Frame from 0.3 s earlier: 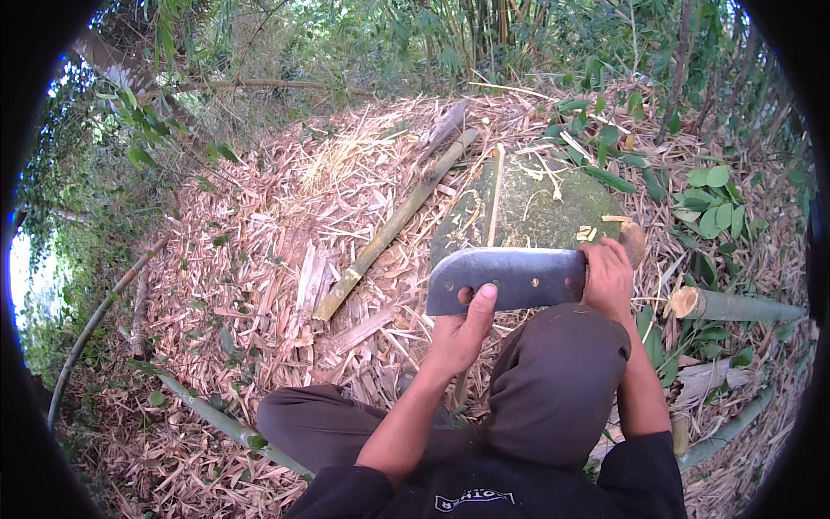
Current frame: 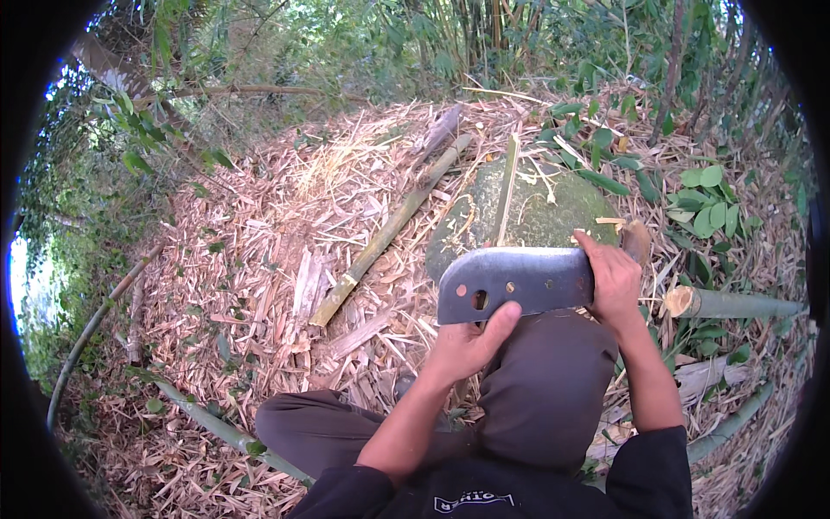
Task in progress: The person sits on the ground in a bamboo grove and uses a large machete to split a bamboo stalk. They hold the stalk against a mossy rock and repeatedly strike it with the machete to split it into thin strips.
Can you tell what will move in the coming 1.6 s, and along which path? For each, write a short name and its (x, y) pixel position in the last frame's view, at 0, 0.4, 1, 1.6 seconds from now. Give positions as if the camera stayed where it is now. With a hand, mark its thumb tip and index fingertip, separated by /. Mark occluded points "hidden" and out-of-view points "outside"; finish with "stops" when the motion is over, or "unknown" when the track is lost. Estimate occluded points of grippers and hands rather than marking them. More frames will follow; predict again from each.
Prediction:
broad steel machete with wooden handle: (542, 279) (522, 287) (532, 279) (572, 249)
thin split bamboo strip: (498, 244) (493, 248) (493, 238) (454, 278)
left hand: (508, 299)/(503, 279) (497, 296)/(487, 255) (481, 281)/(481, 253) (453, 263)/(456, 259)
right hand: (575, 274)/(583, 231) (551, 281)/(555, 246) (559, 280)/(564, 249) (577, 288)/(584, 265)

